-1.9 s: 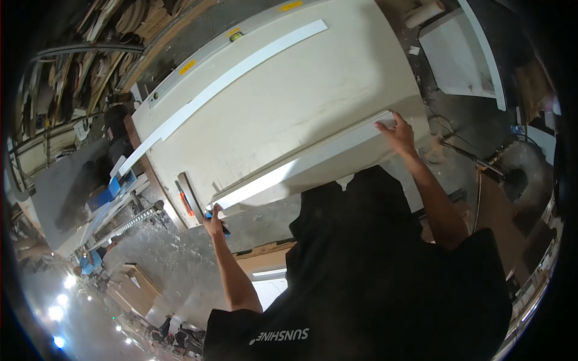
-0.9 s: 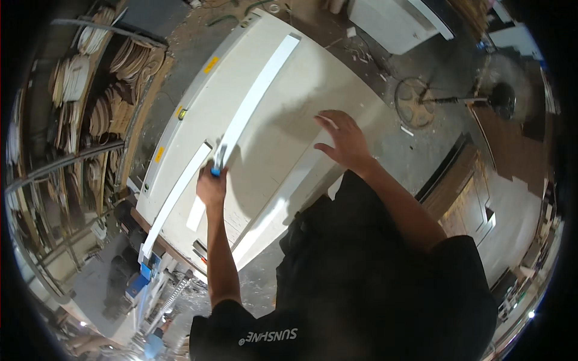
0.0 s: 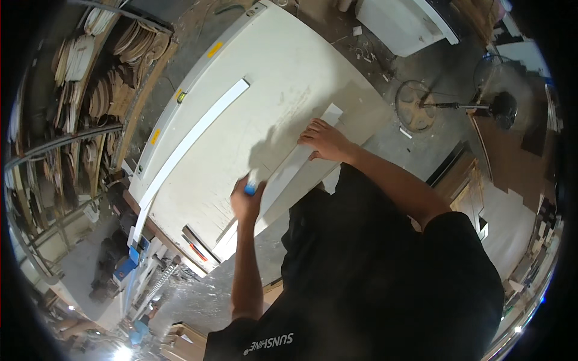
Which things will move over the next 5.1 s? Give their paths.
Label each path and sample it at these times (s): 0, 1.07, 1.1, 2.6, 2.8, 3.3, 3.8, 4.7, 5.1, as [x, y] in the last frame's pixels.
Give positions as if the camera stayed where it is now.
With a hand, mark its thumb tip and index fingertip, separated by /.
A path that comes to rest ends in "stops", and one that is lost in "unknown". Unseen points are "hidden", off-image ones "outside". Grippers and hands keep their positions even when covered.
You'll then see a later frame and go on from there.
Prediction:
blue utility knife: [251, 186] [305, 91] [306, 91] [298, 92] [297, 92] [265, 88] [262, 129] [258, 208] [258, 208]
long white strip: [282, 176] [320, 153] [321, 154] [321, 152] [317, 154] [319, 157] [306, 171] hidden hidden
long white strip: [182, 150] [182, 150] [182, 150] [182, 150] [182, 150] [182, 150] [195, 126] [288, 165] [289, 165]
left hand: [265, 184]/[253, 175] [314, 100]/[308, 89] [310, 99]/[307, 91] [305, 103]/[311, 104] [306, 104]/[310, 104] [266, 96]/[259, 84] [184, 157]/[179, 152] [266, 209]/[252, 198] [263, 206]/[248, 196]
right hand: [310, 158]/[299, 143] [294, 165]/[293, 148] [293, 165]/[293, 148] [294, 165]/[293, 147] [294, 165]/[292, 148] [292, 159]/[288, 146] [288, 163]/[285, 142] [316, 149]/[305, 125] [339, 127]/[334, 103]

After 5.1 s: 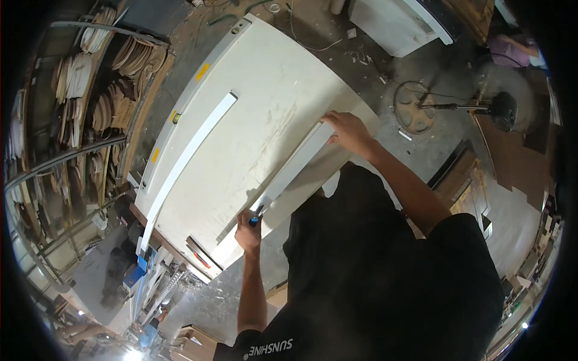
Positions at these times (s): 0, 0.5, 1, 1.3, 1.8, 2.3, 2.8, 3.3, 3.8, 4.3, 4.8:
blue utility knife: [256, 218] [253, 216] [270, 138] [291, 108] [290, 100] [291, 101] [286, 98] [286, 113] [210, 260] [221, 262] [223, 263]
long white strip: [284, 178] [289, 173] [288, 182] [285, 182] [288, 180] [284, 181] [280, 183] [279, 186] [280, 184] [268, 199] [267, 204]
left hand: [260, 216]/[246, 208] [259, 218]/[245, 207] [270, 140]/[271, 132] [304, 117]/[310, 113] [300, 112]/[303, 112] [301, 114]/[304, 113] [298, 108]/[301, 108] [285, 120]/[280, 116] [213, 247]/[216, 257] [225, 252]/[225, 261] [224, 256]/[228, 260]
right hand: [331, 141]/[325, 118] [328, 141]/[322, 118] [297, 156]/[294, 153] [291, 159]/[290, 158] [289, 161]/[291, 161] [288, 162]/[292, 161] [287, 162]/[290, 162] [291, 162]/[287, 159] [326, 131]/[329, 111] [335, 123]/[337, 109] [327, 132]/[331, 121]

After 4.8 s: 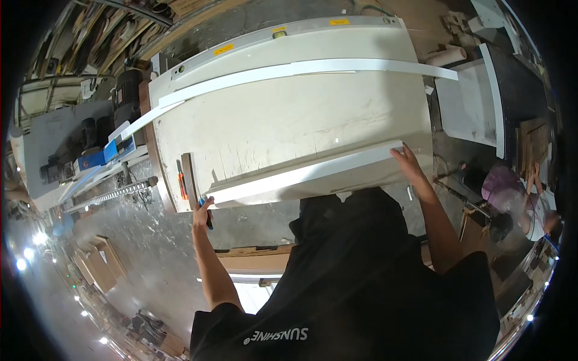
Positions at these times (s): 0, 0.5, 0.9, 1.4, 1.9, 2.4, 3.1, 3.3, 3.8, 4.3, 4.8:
blue utility knife: [204, 204] [290, 92] [306, 69] [222, 80] [238, 112] [241, 142] [240, 191] [261, 160] [389, 140] [388, 141] [390, 113]
long white strip: [307, 173] [322, 169] [326, 169] [326, 169] [326, 169] [326, 169] hidden hidden hidden hidden hidden
long white strip: [348, 65] [348, 65] [352, 65] [278, 72] [301, 96] [311, 133] [331, 172] [337, 172] [347, 168] [357, 170] [360, 168]
long white strip: [239, 79] [239, 79] [239, 79] [253, 75] [289, 93] [294, 125] [312, 122] stops
left hand: [211, 198]/[210, 204] [295, 98]/[275, 75] [302, 77]/[296, 64] [223, 93]/[217, 77] [243, 120]/[236, 107] [250, 152]/[240, 137] [253, 196]/[239, 181] [280, 162]/[270, 157] [389, 153]/[389, 133] [391, 150]/[391, 134] [389, 127]/[394, 125]
right hand: [390, 149]/[394, 142] [389, 149]/[396, 139] [403, 172]/[412, 165] [399, 196]/[405, 191] [401, 152]/[410, 142] [353, 134]/[355, 109] [347, 171]/[350, 153] [353, 167]/[357, 148] [339, 166]/[344, 146] [350, 155]/[353, 149] [354, 152]/[357, 154]

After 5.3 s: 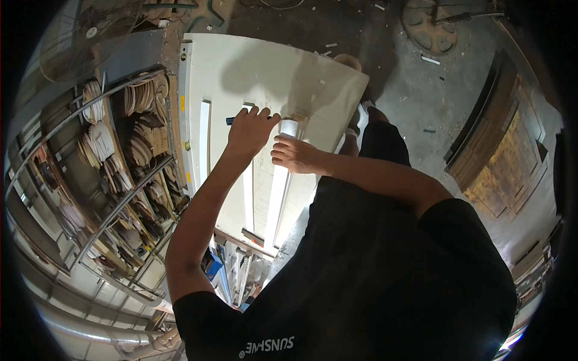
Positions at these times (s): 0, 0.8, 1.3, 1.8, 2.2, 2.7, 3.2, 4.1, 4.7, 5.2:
blue utility knife: [250, 119] [252, 115] [219, 152] [216, 175] [229, 178] [257, 224] [282, 214] [241, 194] [250, 108] [250, 107]
long white strip: [278, 185] [279, 184] [281, 186] [282, 186] [282, 186] [269, 202] hidden hidden hidden hidden
long white strip: [203, 153] [203, 153] [203, 153] [210, 164] [218, 168] [249, 195] [273, 187] [270, 193] [277, 187] [279, 183]
left hand: [264, 124]/[274, 116] [268, 119]/[274, 114] [226, 150]/[213, 146] [222, 175]/[212, 172] [233, 179]/[224, 177] [260, 219]/[250, 216] [286, 212]/[275, 208] [237, 182]/[241, 175] [267, 113]/[276, 106] [265, 115]/[274, 108]
right hand: [282, 161]/[284, 160] [280, 161]/[284, 160] [286, 162]/[284, 157] [301, 162]/[285, 152] [303, 160]/[283, 150] [275, 175]/[250, 157] [306, 124]/[287, 108] [301, 162]/[274, 147] [290, 172]/[281, 159] [282, 164]/[284, 162]

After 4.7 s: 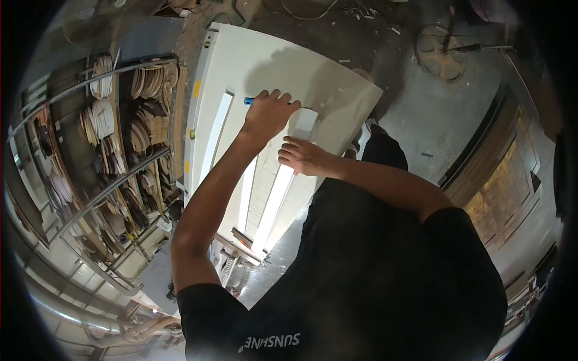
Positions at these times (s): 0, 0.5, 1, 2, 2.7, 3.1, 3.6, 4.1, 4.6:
blue utility knife: [267, 103] [266, 102] [266, 101] [247, 182] [286, 205] [280, 209] [267, 134] [306, 111] [278, 105]
long white strip: [248, 179] [248, 179] [248, 179] [248, 165] [277, 189] [281, 184] [281, 179] [280, 183] [283, 179]
left hand: [283, 110]/[292, 105] [280, 111]/[290, 107] [282, 110]/[290, 106] [253, 183]/[243, 179] [292, 203]/[278, 196] [287, 210]/[271, 202] [282, 136]/[268, 118] [319, 118]/[308, 102] [286, 110]/[286, 104]
right hand: [294, 172]/[288, 159] [288, 163]/[291, 161] [288, 162]/[291, 161] [294, 174]/[276, 151] [314, 150]/[294, 137] [318, 142]/[303, 133] [304, 166]/[284, 149] [291, 156]/[284, 150] [289, 158]/[288, 155]

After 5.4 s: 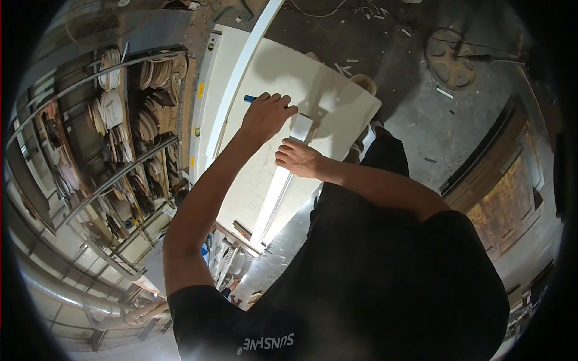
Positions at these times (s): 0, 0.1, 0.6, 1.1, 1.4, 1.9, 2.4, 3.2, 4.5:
blue utility knife: [265, 102] [266, 101] [266, 101] [254, 114] [244, 183] [275, 254] [273, 256] [277, 249] [278, 247]
long white strip: [278, 184] [278, 183] [279, 183] [280, 181] [283, 177] [289, 187] [286, 198] [291, 194] [293, 196]
left hand: [282, 114]/[289, 112] [282, 114]/[289, 112] [282, 115]/[288, 111] [280, 116]/[280, 111] [245, 175]/[247, 180] [258, 241]/[265, 244] [259, 240]/[265, 241] [257, 240]/[268, 238] [258, 237]/[269, 236]
right hand: [290, 160]/[287, 158] [289, 159]/[286, 157] [287, 161]/[287, 158] [287, 161]/[287, 158] [293, 168]/[284, 156] [317, 97]/[322, 90] [316, 108]/[322, 95] [327, 83]/[329, 96] [329, 103]/[331, 103]

